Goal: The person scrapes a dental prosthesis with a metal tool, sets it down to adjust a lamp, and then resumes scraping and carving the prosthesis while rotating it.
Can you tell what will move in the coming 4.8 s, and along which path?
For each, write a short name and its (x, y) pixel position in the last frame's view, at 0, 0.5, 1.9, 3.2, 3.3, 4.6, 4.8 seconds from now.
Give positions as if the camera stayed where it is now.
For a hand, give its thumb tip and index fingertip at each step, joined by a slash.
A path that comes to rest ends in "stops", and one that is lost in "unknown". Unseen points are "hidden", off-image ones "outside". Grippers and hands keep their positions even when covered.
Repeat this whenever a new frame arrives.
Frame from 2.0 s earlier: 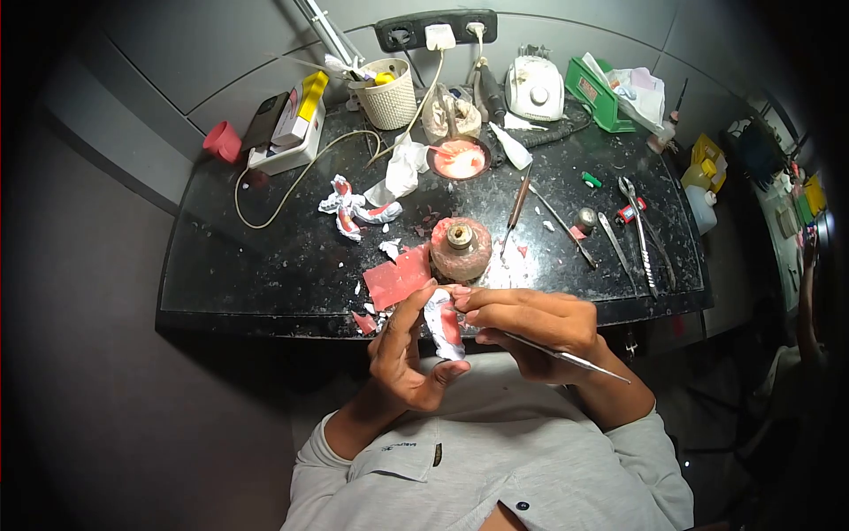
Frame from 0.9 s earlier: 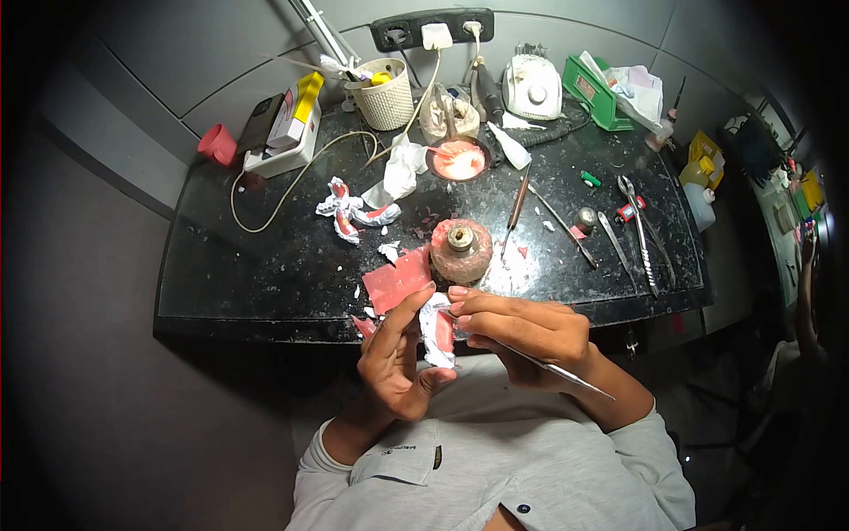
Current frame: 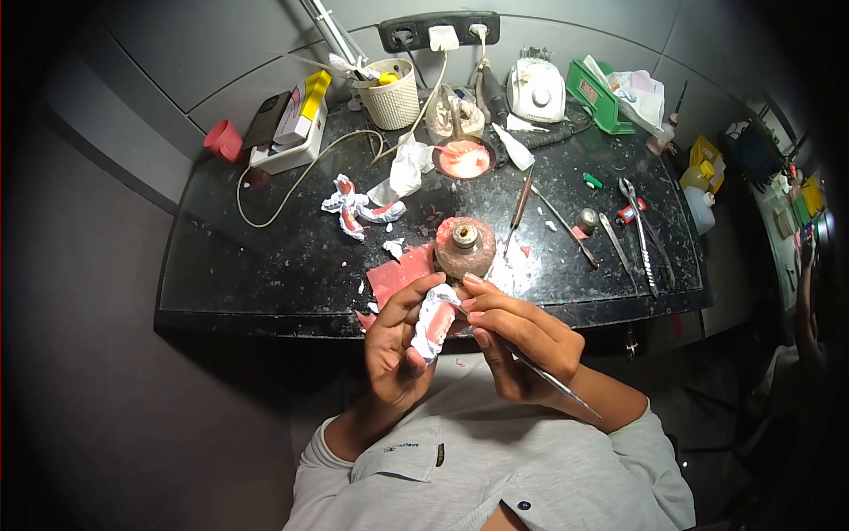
white dental cast with pink wax denture: (435, 321) (433, 315) (422, 307) (390, 294) (393, 298) (429, 319) (433, 316)
thin pointed metal carver: (533, 366) (535, 349) (570, 334) (593, 282) (536, 267) stops
flat metal wax knife: (618, 250) (618, 250) (618, 250) (618, 250) (618, 250) (627, 246) (657, 238)
left hand: (413, 353)/(429, 270) (409, 342)/(432, 267) (407, 325)/(426, 265) (418, 318)/(350, 252) (418, 323)/(356, 252) (418, 324)/(392, 289) (419, 324)/(394, 291)
right hand: (476, 324)/(476, 310) (479, 312)/(478, 300) (503, 291)/(500, 279) (563, 291)/(585, 295) (608, 273)/(621, 274) (651, 269)/(651, 264) (658, 254)/(656, 253)

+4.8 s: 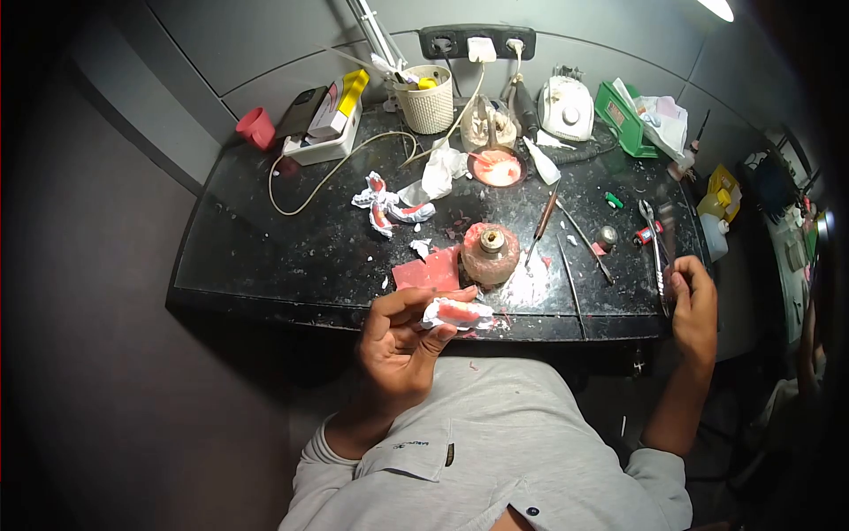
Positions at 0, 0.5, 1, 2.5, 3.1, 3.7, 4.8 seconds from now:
white dental cast with pink wax denture: (459, 313) (462, 303) (457, 310) (458, 312) (451, 344) (447, 340) (460, 314)
flat metal wax knife: (671, 259) (618, 278) (519, 352) (529, 354) (548, 336) (532, 358) (522, 379)
left hand: (444, 320)/(423, 286) (451, 308)/(433, 281) (461, 324)/(437, 300) (454, 320)/(448, 294) (438, 309)/(466, 290) (440, 308)/(468, 282) (465, 335)/(434, 317)
right hand: (671, 275)/(670, 274) (570, 296)/(562, 280) (494, 342)/(490, 314) (496, 322)/(489, 304) (499, 340)/(496, 321) (496, 344)/(490, 326) (472, 352)/(475, 331)

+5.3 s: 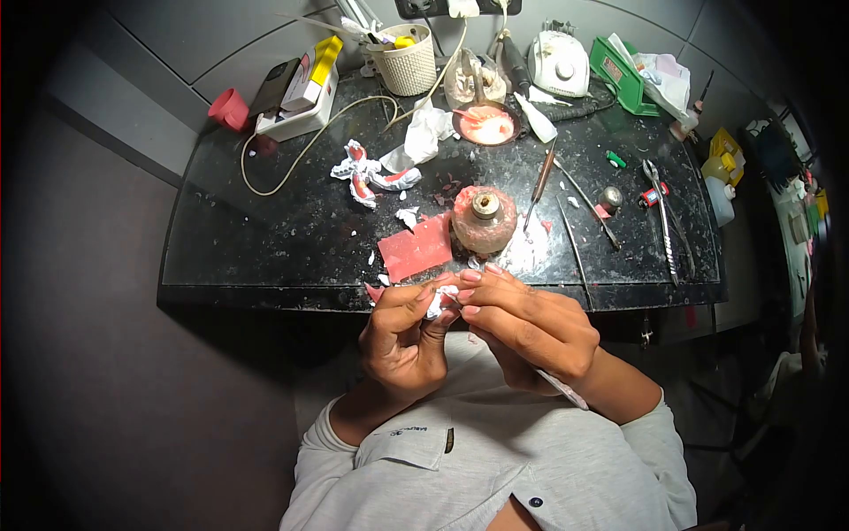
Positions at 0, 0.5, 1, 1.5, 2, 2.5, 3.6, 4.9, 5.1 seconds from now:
flat metal wax knife: (533, 365) (545, 352) (533, 359) (531, 359) (548, 334) (530, 357) (526, 352) (555, 316) (554, 316)
left hand: (449, 312)/(428, 296) (451, 308)/(428, 292) (447, 309)/(430, 291) (450, 310)/(430, 290) (454, 305)/(427, 283) (457, 309)/(428, 281) (452, 301)/(432, 275) (421, 287)/(440, 271) (420, 285)/(440, 269)
right hand: (477, 323)/(474, 303) (499, 310)/(495, 291) (479, 318)/(473, 304) (478, 317)/(472, 303) (498, 296)/(500, 277) (468, 321)/(470, 300) (477, 314)/(472, 295) (492, 310)/(490, 296) (490, 310)/(487, 296)

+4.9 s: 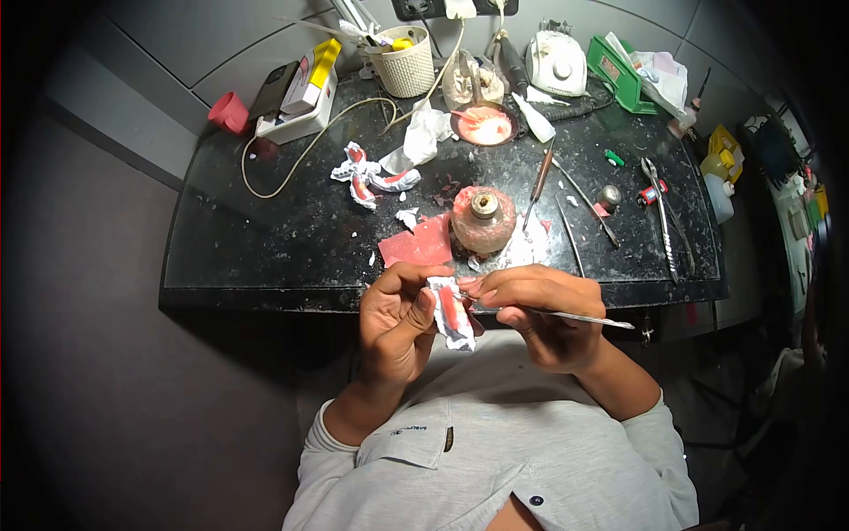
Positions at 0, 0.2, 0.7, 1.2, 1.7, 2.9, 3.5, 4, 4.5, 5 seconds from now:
white dental cast with pink wax denture: (451, 313) (449, 314) (452, 301) (450, 285) stops
flat metal wax knife: (554, 313) (553, 313) (573, 294) (519, 363) (523, 363) (543, 329) (524, 362) (526, 349) (525, 346) (528, 336)
left hand: (421, 286)/(440, 270) (420, 285)/(439, 269) (425, 285)/(432, 259) (454, 305)/(427, 276) (459, 309)/(430, 282) (456, 306)/(432, 282) (459, 309)/(434, 285) (455, 308)/(430, 279) (450, 306)/(427, 275) (448, 298)/(434, 270)
right hand: (492, 309)/(489, 295) (490, 309)/(487, 294) (524, 262)/(523, 249) (466, 325)/(469, 300) (468, 327)/(468, 305) (492, 293)/(495, 270) (468, 325)/(467, 300) (473, 320)/(476, 296) (478, 314)/(472, 292) (482, 302)/(475, 287)

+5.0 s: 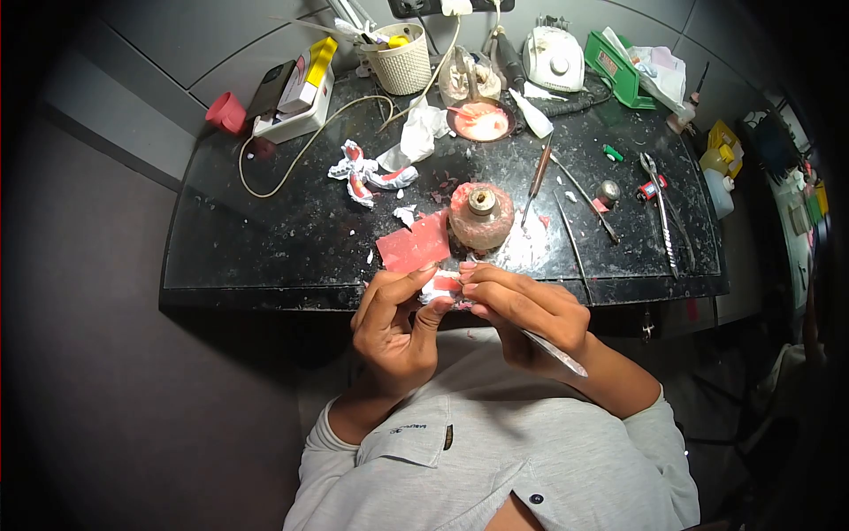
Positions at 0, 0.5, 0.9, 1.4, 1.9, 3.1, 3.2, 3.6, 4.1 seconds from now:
white dental cast with pink wax denture: (446, 285) (445, 304) (446, 307) (447, 312) (450, 311) (477, 300) (475, 299) (465, 304) (460, 308)
flat metal wax knife: (527, 333) (543, 292) (538, 283) (537, 286) (536, 279) (614, 314) (590, 355) (554, 376) (549, 370)
left hand: (445, 295)/(431, 267) (424, 281)/(435, 255) (424, 283)/(440, 262) (429, 286)/(440, 272) (433, 285)/(446, 273) (482, 318)/(449, 276) (484, 323)/(445, 280) (479, 330)/(440, 300) (470, 327)/(438, 294)
right hand: (479, 299)/(473, 284) (489, 286)/(478, 269) (489, 293)/(474, 281) (490, 297)/(475, 286) (496, 287)/(479, 283) (555, 305)/(557, 283) (532, 325)/(537, 294) (509, 343)/(500, 319) (508, 329)/(496, 312)

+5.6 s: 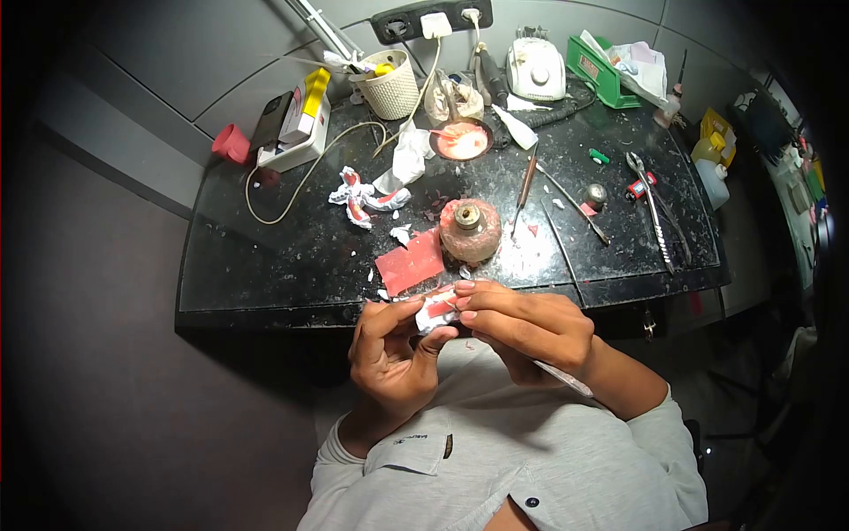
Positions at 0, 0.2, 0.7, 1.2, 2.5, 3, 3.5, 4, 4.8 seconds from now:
flat metal wax knife: (531, 360) (531, 356) (528, 347) (530, 306) (515, 294) (553, 265) (530, 340) (515, 364) (552, 328)
left hand: (451, 328)/(418, 297) (446, 324)/(415, 292) (444, 314)/(421, 284) (420, 291)/(433, 277) (410, 290)/(425, 284) (406, 291)/(421, 271) (436, 305)/(413, 284) (431, 309)/(404, 295) (423, 296)/(428, 271)
right hand: (478, 335)/(471, 309) (484, 337)/(473, 305) (492, 332)/(473, 299) (480, 313)/(468, 303) (483, 308)/(462, 307) (519, 280)/(502, 276) (483, 318)/(475, 296) (470, 332)/(463, 308) (500, 314)/(490, 297)

